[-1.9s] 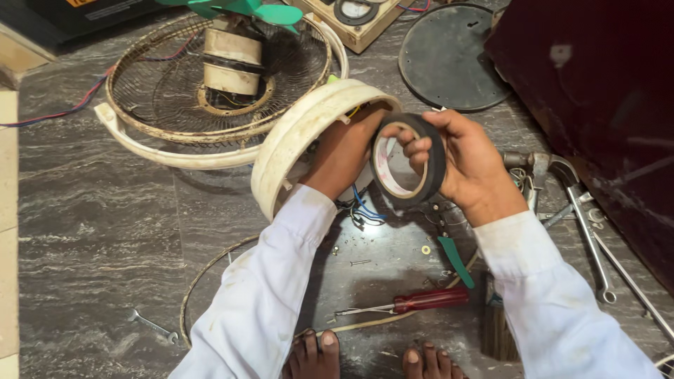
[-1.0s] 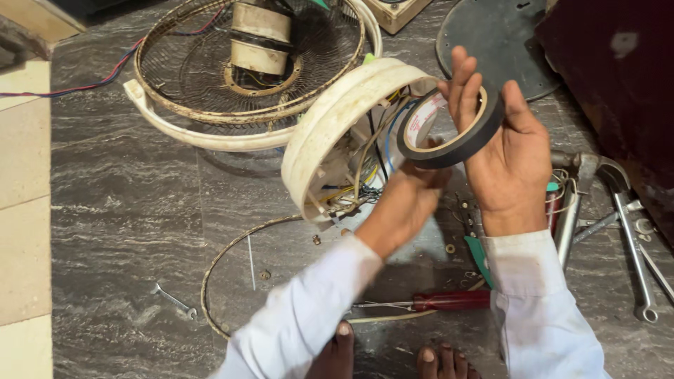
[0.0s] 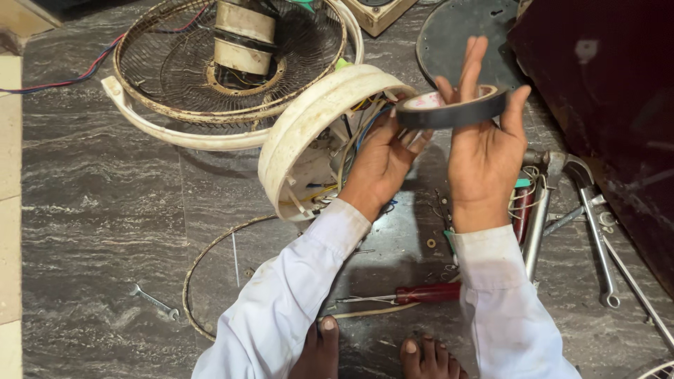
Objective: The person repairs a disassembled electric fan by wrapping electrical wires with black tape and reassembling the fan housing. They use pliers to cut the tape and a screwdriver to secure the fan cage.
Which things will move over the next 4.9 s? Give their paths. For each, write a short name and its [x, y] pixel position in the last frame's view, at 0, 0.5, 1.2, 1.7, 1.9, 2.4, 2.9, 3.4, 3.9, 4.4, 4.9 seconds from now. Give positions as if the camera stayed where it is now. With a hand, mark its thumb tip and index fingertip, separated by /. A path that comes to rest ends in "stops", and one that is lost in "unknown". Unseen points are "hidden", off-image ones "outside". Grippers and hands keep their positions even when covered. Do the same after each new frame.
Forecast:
roll of black electrical tape: [451, 107] [439, 100] [433, 112] [430, 112] [431, 114] [423, 135] [401, 167] [425, 171] [432, 155] [431, 144] [425, 138]
left hand: [394, 112]/[405, 104] [391, 110]/[397, 113] [377, 126]/[392, 119] [397, 138]/[409, 102] [394, 138]/[409, 105] [392, 134]/[403, 105] [392, 130]/[395, 115] [389, 130]/[407, 103] [384, 138]/[398, 102] [389, 136]/[403, 110] [384, 135]/[401, 103]
right hand: [531, 85]/[473, 48] [475, 85]/[444, 82] [407, 118]/[407, 116] [412, 118]/[408, 118] [414, 125]/[410, 125] [398, 149]/[393, 136] [393, 155]/[386, 168] [429, 139]/[398, 156] [462, 126]/[441, 118] [480, 124]/[456, 110] [400, 143]/[405, 127]

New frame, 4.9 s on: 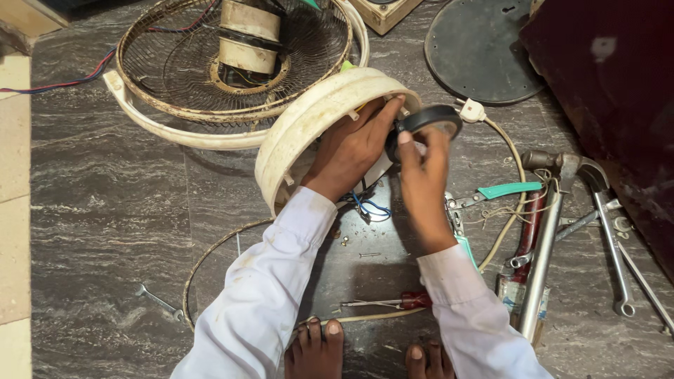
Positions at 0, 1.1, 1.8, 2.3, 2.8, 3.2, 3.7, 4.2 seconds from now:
roll of black electrical tape: [424, 131] [385, 175] [405, 162] [496, 348] outside [602, 256] [466, 270] [470, 262]
crumpled strip of black tape: hidden hidden hidden [431, 236] [444, 210] [459, 178] [429, 147] [465, 158]
left hand: [379, 128]/[397, 93] [377, 142]/[394, 112] [401, 139]/[382, 130] [395, 124]/[382, 113] [559, 277]/[566, 252] [493, 201]/[519, 191] [483, 185]/[486, 198] [504, 207]/[488, 220]
right hand: [398, 136]/[404, 119] [394, 159]/[375, 179] [402, 183]/[402, 176] [423, 326]/[437, 316] [603, 306]/[566, 311] outside/[653, 326] [451, 342]/[455, 314] [464, 285]/[492, 234]

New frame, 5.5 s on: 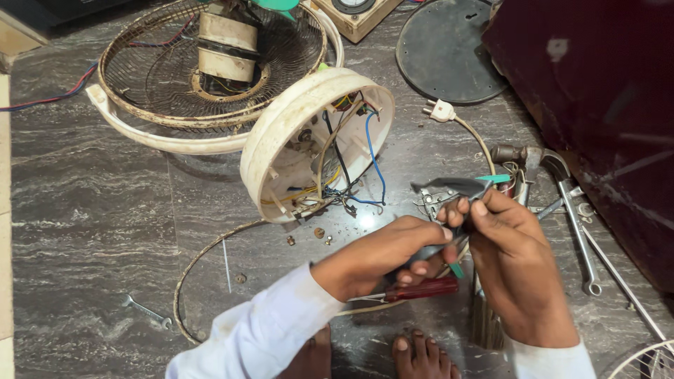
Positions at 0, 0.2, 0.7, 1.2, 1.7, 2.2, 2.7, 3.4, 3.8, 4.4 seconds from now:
roll of black electrical tape: [421, 256] [431, 253] [429, 242] [418, 217] [422, 209] [399, 174] [446, 182] [426, 192] [418, 189] [407, 192]
crumpled strip of black tape: [453, 186] [455, 191] [442, 196] [457, 188] [460, 181] hidden hidden hidden hidden hidden
left hand: [449, 236]/[448, 265] [451, 238]/[441, 264] [436, 231]/[431, 262] [456, 204]/[445, 216] [456, 195]/[449, 204] [462, 196]/[459, 197] [439, 155]/[452, 194] [424, 167]/[450, 195] [409, 175]/[428, 194] [387, 175]/[422, 190]
right hand: [476, 208]/[462, 215] [480, 206]/[466, 213] [456, 212]/[442, 218] [463, 196]/[457, 203] [468, 195]/[458, 195] [447, 221]/[430, 212] [553, 186]/[539, 161] [443, 185]/[446, 167] [427, 191]/[424, 192] [419, 197]/[428, 171]

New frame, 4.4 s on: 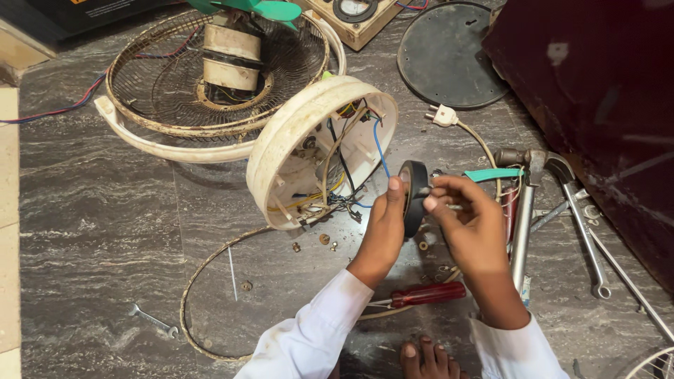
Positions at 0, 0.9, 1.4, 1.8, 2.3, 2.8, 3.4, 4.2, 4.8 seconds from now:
roll of black electrical tape: [413, 198] [437, 198] [435, 203] [441, 222] [424, 245] [409, 237] [410, 242] [405, 263] [406, 270]
green-handled pliers: [463, 187] [463, 187] [463, 187] [463, 187] [463, 187] [463, 187] [463, 187] [481, 225] [511, 256]
crumpled strip of black tape: hidden hidden hidden [439, 192] [439, 192] [439, 192] [439, 192] [487, 221] [510, 234]
left hand: [392, 181]/[427, 195] [443, 223]/[433, 214] [443, 227]/[440, 211] [437, 246]/[439, 223] [424, 244]/[417, 212] [419, 244]/[419, 221] [427, 234]/[419, 225] [430, 249]/[422, 239] [431, 254]/[423, 244]
right hand: [425, 203]/[434, 176] [465, 226]/[464, 220] [478, 242]/[479, 235] [498, 228]/[500, 220] [446, 262]/[445, 246] [442, 237]/[438, 224] [451, 234]/[452, 213] [486, 248]/[519, 256] [522, 264]/[516, 251]

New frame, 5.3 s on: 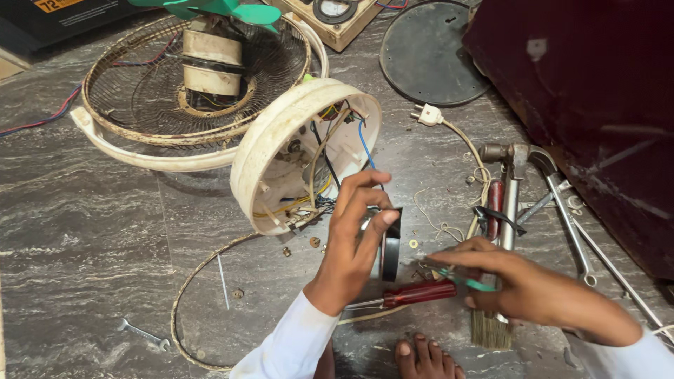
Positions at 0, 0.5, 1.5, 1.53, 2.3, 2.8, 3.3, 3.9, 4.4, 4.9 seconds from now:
roll of black electrical tape: [390, 245] [375, 230] hidden hidden [381, 213] [395, 219] [399, 214] [400, 229] [416, 253] [421, 246]
green-handled pliers: [458, 277] [446, 312] [433, 221] [431, 221] [411, 238] [425, 236] [433, 246] [438, 260] [459, 267] [436, 165]
short cut piece of black tape: hidden hidden hidden hidden [384, 199] [404, 194] [451, 184] [439, 205] [466, 188] [508, 162]
left hand: [394, 212]/[389, 211] [400, 205]/[393, 203] [412, 207]/[401, 202] [411, 206]/[401, 203] [376, 182]/[373, 182] [394, 179]/[391, 179] [413, 199]/[397, 168] [422, 231]/[412, 244] [418, 259]/[413, 280] [445, 279]/[425, 259]
right hand: [461, 307]/[424, 257] [450, 324]/[412, 270] [438, 258]/[425, 199] [436, 258]/[423, 198] [432, 253]/[423, 215] [418, 248]/[431, 207] [426, 201]/[420, 196] [441, 204]/[432, 205] [432, 289]/[430, 283] [495, 185]/[482, 179]

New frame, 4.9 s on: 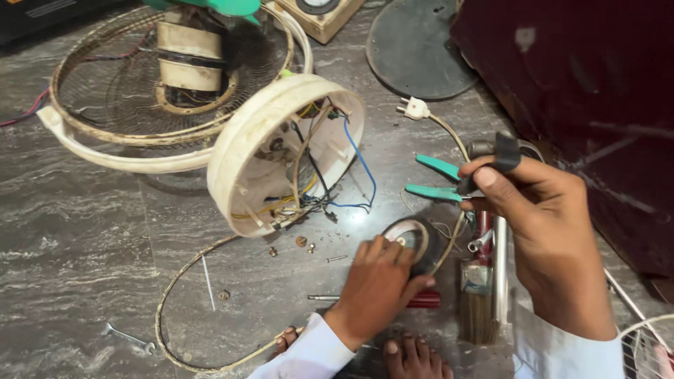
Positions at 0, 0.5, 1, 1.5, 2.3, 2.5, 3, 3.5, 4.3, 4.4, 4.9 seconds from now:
short cut piece of black tape: [493, 163] [441, 182] [392, 216] [354, 223] [445, 154] [418, 110] [358, 125] [348, 137] [337, 136] [336, 133] [339, 129]
left hand: [432, 280]/[412, 260] [404, 230]/[407, 209] [384, 229]/[387, 230] [350, 230]/[354, 235] [338, 222]/[345, 206] [353, 157]/[337, 140] [330, 132]/[338, 122] [332, 126]/[341, 117] [326, 128]/[341, 124] [326, 127]/[339, 128] [327, 128]/[336, 122]
right hand: [480, 187]/[468, 181] [416, 211]/[416, 179] [402, 195]/[388, 195] [400, 206]/[379, 226] [432, 152]/[427, 150] [403, 128]/[407, 112] [359, 142]/[358, 138] [348, 149]/[348, 153] [334, 149]/[334, 148] [335, 144]/[336, 152] [339, 133]/[341, 158]

